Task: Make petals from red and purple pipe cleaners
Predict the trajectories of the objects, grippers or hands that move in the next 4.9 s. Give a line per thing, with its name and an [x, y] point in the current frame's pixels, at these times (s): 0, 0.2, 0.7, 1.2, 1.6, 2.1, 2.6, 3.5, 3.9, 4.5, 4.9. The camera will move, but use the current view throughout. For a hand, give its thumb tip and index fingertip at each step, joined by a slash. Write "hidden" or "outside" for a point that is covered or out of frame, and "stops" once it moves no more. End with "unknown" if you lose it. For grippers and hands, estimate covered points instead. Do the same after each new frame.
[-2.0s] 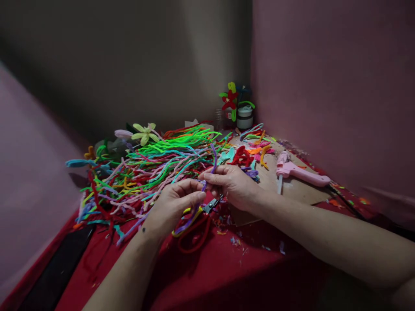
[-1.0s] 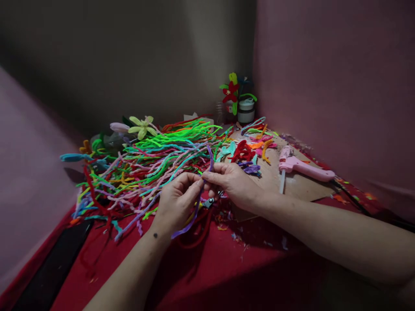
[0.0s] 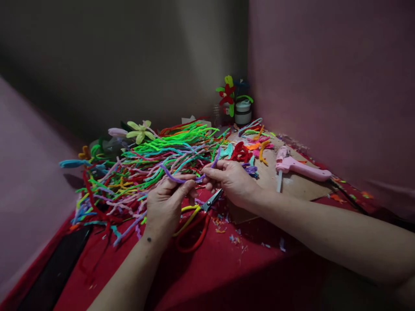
purple pipe cleaner: [198, 180] [197, 182] [196, 185] [188, 179] [187, 178] [188, 181] [186, 180] [186, 182] [186, 186] [190, 180] [192, 186]
left hand: [195, 184]/[195, 179] [194, 184]/[194, 179] [198, 186]/[196, 179] [191, 180]/[190, 179] [191, 179]/[188, 174] [191, 180]/[187, 177] [187, 179]/[184, 174] [194, 182]/[192, 179] [180, 171]/[175, 181] [195, 179]/[192, 177] [192, 179]/[183, 182]
right hand: [203, 169]/[206, 173] [199, 181]/[202, 186] [199, 198]/[199, 206] [195, 188]/[200, 191] [196, 191]/[205, 188] [196, 195]/[201, 191] [198, 190]/[195, 191] [198, 195]/[199, 198] [196, 198]/[201, 203] [199, 191]/[204, 195] [197, 194]/[197, 193]

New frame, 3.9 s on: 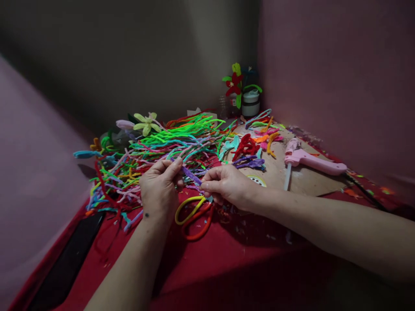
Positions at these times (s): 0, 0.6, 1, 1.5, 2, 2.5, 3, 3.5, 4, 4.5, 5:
purple pipe cleaner: [191, 176] [194, 170] [197, 176] [199, 176] [201, 173] [204, 174] [203, 176] [192, 190] [195, 180] [194, 176] [193, 174]
left hand: [185, 161]/[180, 171] [200, 169]/[197, 167] [196, 169]/[188, 172] [203, 172]/[196, 177] [203, 173]/[198, 181] [200, 180]/[203, 181] [200, 181]/[202, 182] [201, 186]/[195, 194] [197, 182]/[200, 181] [192, 175]/[190, 181] [194, 179]/[193, 185]
right hand: [201, 188]/[205, 193] [204, 182]/[209, 185] [202, 184]/[202, 183] [205, 183]/[211, 187] [206, 180]/[211, 183] [205, 184]/[212, 187] [207, 186]/[212, 188] [208, 184]/[207, 193] [204, 182]/[205, 185] [201, 183]/[206, 190] [203, 181]/[196, 171]

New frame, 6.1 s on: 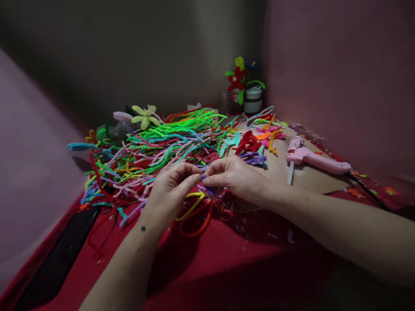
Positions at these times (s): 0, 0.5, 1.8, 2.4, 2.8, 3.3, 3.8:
purple pipe cleaner: [204, 179] [207, 174] [203, 169] [197, 169] [191, 195] [199, 168] [215, 153]
left hand: [203, 177]/[202, 176] [201, 177]/[201, 176] [199, 177]/[198, 177] [196, 170]/[194, 169] [192, 187]/[194, 195] [202, 172]/[202, 173] [165, 157]/[165, 160]
right hand: [205, 182]/[206, 185] [203, 169]/[208, 171] [203, 177]/[200, 175] [205, 181]/[208, 185] [205, 191]/[202, 195] [203, 169]/[207, 171] [205, 161]/[211, 163]

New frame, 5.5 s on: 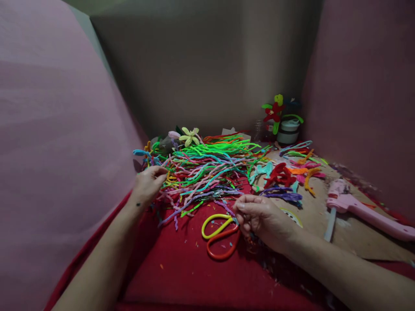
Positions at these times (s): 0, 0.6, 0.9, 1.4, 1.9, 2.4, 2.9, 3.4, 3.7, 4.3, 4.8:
purple pipe cleaner: hidden hidden hidden hidden hidden hidden [218, 122] [233, 123] [246, 140] [235, 172] [230, 172]
left hand: [165, 174]/[168, 173] [192, 171]/[197, 167] [197, 170]/[199, 168] [198, 171]/[196, 169] [197, 170]/[198, 168] [194, 164]/[197, 163] [221, 174]/[216, 154] [199, 166]/[198, 164] [202, 172]/[199, 160] [231, 192]/[237, 171] [195, 165]/[204, 164]
right hand: [238, 207]/[239, 210] [236, 210]/[237, 213] [235, 210]/[237, 213] [235, 211]/[237, 215] [224, 205]/[228, 211] [198, 164]/[196, 166] [219, 106]/[219, 112] [259, 100]/[247, 102] [278, 123]/[272, 120] [255, 162]/[255, 158] [259, 163]/[260, 159]

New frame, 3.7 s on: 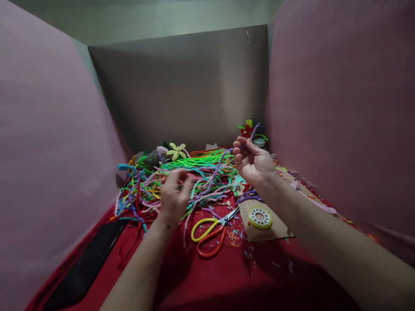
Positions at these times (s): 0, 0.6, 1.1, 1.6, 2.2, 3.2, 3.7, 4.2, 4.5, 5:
purple pipe cleaner: [226, 153] [220, 179] [216, 179] [210, 191] [217, 189] [210, 190] [208, 193] [209, 195] [215, 192] [215, 193]
left hand: [192, 181]/[189, 171] [217, 195]/[221, 177] [186, 175]/[194, 173] [179, 176]/[187, 172] [210, 184]/[212, 179] [200, 178]/[201, 182] [195, 177]/[196, 181] [198, 177]/[198, 179] [215, 190]/[216, 189] [218, 191]/[220, 194]
right hand: [247, 142]/[242, 139] [235, 171]/[234, 167] [237, 171]/[238, 168] [233, 174]/[230, 174] [229, 183]/[225, 185] [214, 201]/[216, 202] [210, 206]/[210, 214] [211, 210]/[213, 217] [217, 200]/[219, 208] [217, 205]/[216, 208]

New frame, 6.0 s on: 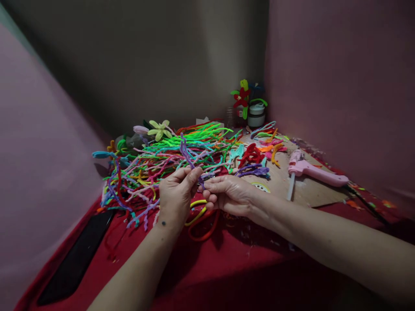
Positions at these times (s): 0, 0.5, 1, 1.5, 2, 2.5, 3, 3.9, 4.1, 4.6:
purple pipe cleaner: [194, 168] [195, 172] [192, 171] [191, 173] [199, 180] [196, 179] [199, 182] [206, 175] [205, 178] [202, 185]
left hand: [203, 170]/[199, 180] [204, 175]/[202, 180] [204, 174]/[201, 182] [205, 173]/[197, 186] [200, 171]/[190, 183] [199, 171]/[187, 184] [203, 174]/[194, 184] [208, 180]/[209, 181] [203, 180]/[206, 183] [204, 192]/[199, 199]
right hand: [202, 189]/[205, 188] [208, 183]/[207, 183] [204, 185]/[205, 191] [208, 186]/[216, 198] [208, 190]/[212, 199] [207, 188]/[213, 199] [204, 188]/[205, 195] [210, 183]/[210, 185] [211, 185]/[213, 189] [210, 192]/[210, 197]

